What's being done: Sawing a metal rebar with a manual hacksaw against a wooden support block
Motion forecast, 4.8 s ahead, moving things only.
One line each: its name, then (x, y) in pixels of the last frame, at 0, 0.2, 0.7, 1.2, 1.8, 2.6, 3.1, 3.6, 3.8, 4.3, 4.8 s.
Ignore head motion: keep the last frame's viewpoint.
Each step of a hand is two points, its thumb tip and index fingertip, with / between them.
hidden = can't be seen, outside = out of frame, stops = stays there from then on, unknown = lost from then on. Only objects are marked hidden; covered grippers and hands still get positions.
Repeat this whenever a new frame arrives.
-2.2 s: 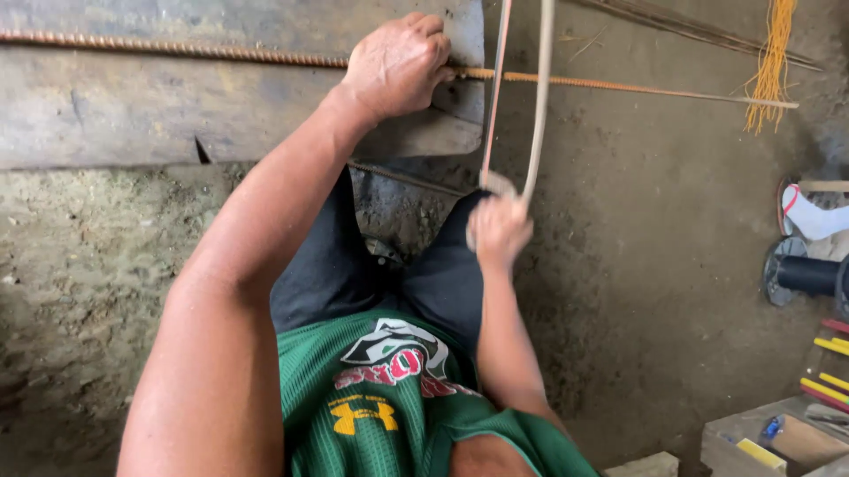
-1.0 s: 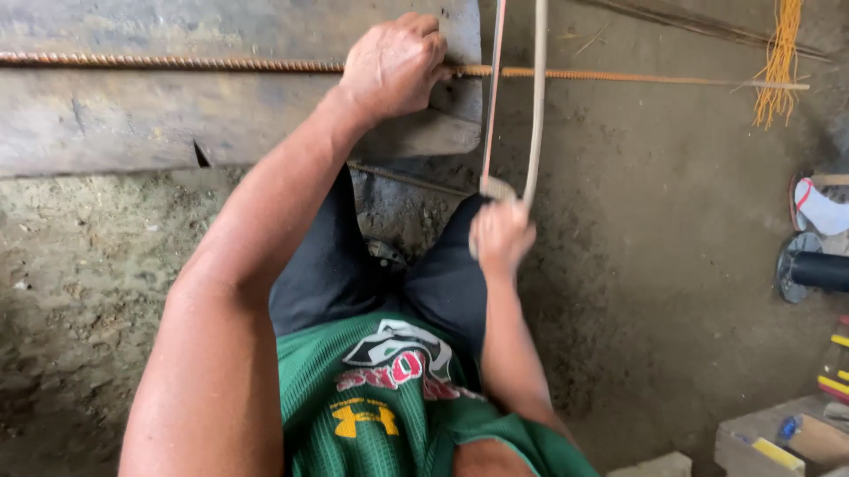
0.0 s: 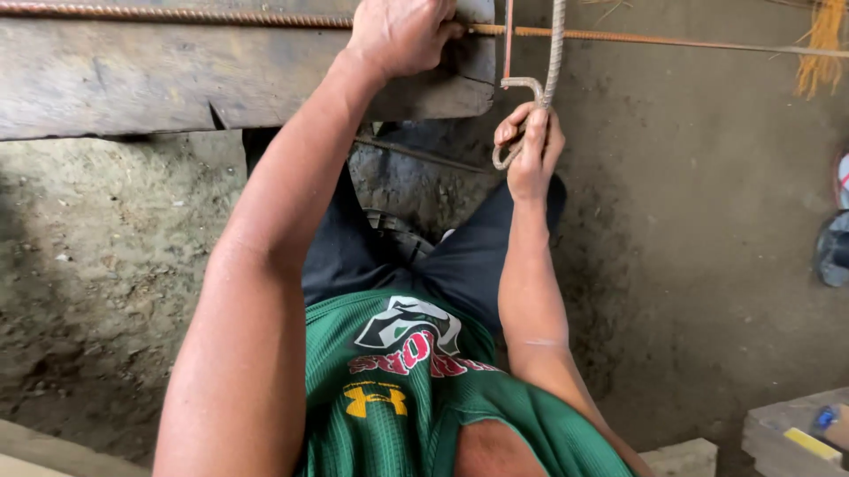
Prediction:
hacksaw with bent rebar frame: (533, 33) (541, 43) (547, 32) (547, 33) (542, 29) (550, 10) (534, 35) (531, 124) (532, 62) (531, 123) (535, 69)
right hand: (538, 111)/(511, 125) (544, 121)/(510, 139) (547, 132)/(512, 149) (551, 128)/(514, 159) (544, 121)/(507, 154) (539, 130)/(503, 161) (544, 120)/(513, 151) (545, 246)/(526, 272) (547, 182)/(521, 210) (553, 251)/(531, 272) (560, 205)/(527, 229)

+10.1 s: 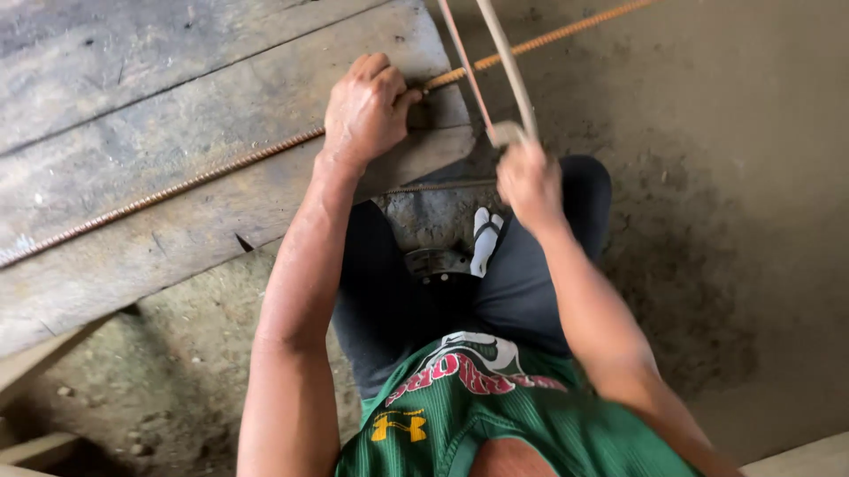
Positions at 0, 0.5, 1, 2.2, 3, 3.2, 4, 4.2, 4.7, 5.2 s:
hacksaw with bent rebar frame: (491, 64) (506, 155) (509, 180) (513, 159) (488, 119) (472, 34) (496, 125) (501, 133) (495, 132) (497, 140)
left hand: (416, 99)/(392, 104) (415, 101)/(393, 106) (408, 101)/(387, 105) (409, 100)/(387, 104) (409, 98)/(386, 103) (408, 99)/(387, 102) (418, 102)/(393, 99) (414, 104)/(391, 97) (411, 103)/(392, 93) (431, 115)/(404, 61)
right hand: (544, 166)/(526, 184) (552, 268)/(549, 273) (561, 289)/(566, 300) (565, 274)/(567, 304) (542, 242)/(538, 241) (495, 127)/(497, 160) (535, 242)/(525, 275) (540, 246)/(519, 261) (537, 244)/(525, 274) (533, 248)/(522, 274)

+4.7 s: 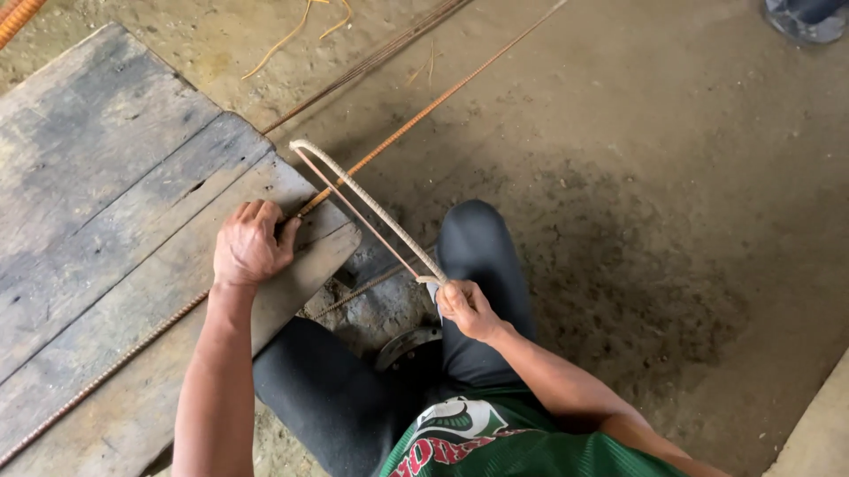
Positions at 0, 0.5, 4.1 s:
hacksaw with bent rebar frame: (370, 215) (376, 220) (425, 209)
left hand: (296, 223)/(276, 222) (311, 225)/(273, 196) (297, 210)/(280, 222)
right hand: (447, 285)/(454, 314) (447, 289)/(453, 315) (510, 281)/(509, 296)

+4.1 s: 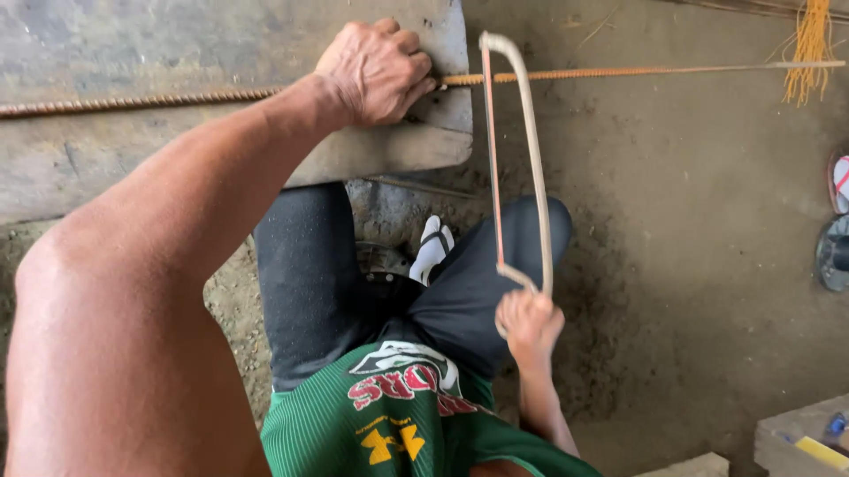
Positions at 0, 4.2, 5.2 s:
hacksaw with bent rebar frame: (515, 172) (508, 50) (494, 26)
right hand: (532, 293)/(519, 302) (506, 159)/(502, 172) (519, 149)/(503, 133)

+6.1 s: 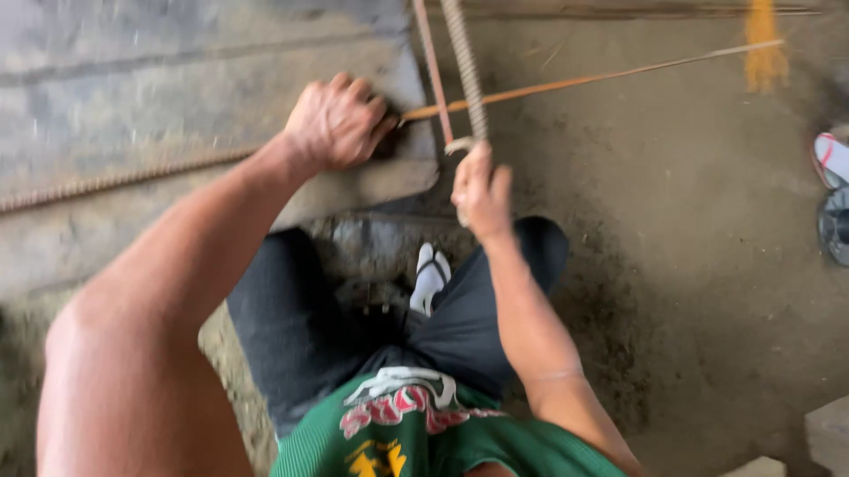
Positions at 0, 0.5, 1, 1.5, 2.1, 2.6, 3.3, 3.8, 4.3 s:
hacksaw with bent rebar frame: (452, 69) (456, 55) (460, 60) (443, 65) (444, 63) (451, 61) (444, 63) (477, 202) (489, 192)
left hand: (394, 121)/(371, 115) (397, 131)/(375, 121) (398, 131)/(374, 124) (395, 131)/(370, 124) (399, 132)/(373, 123) (397, 133)/(374, 126) (394, 136)/(374, 126) (398, 139)/(371, 134) (403, 136)/(373, 131)
right hand: (480, 166)/(475, 154) (476, 163)/(454, 188) (477, 172)/(453, 207) (455, 184)/(453, 189) (470, 168)/(449, 206) (475, 174)/(460, 199) (460, 182)/(459, 183) (508, 320)/(521, 328) (532, 315)/(531, 324)

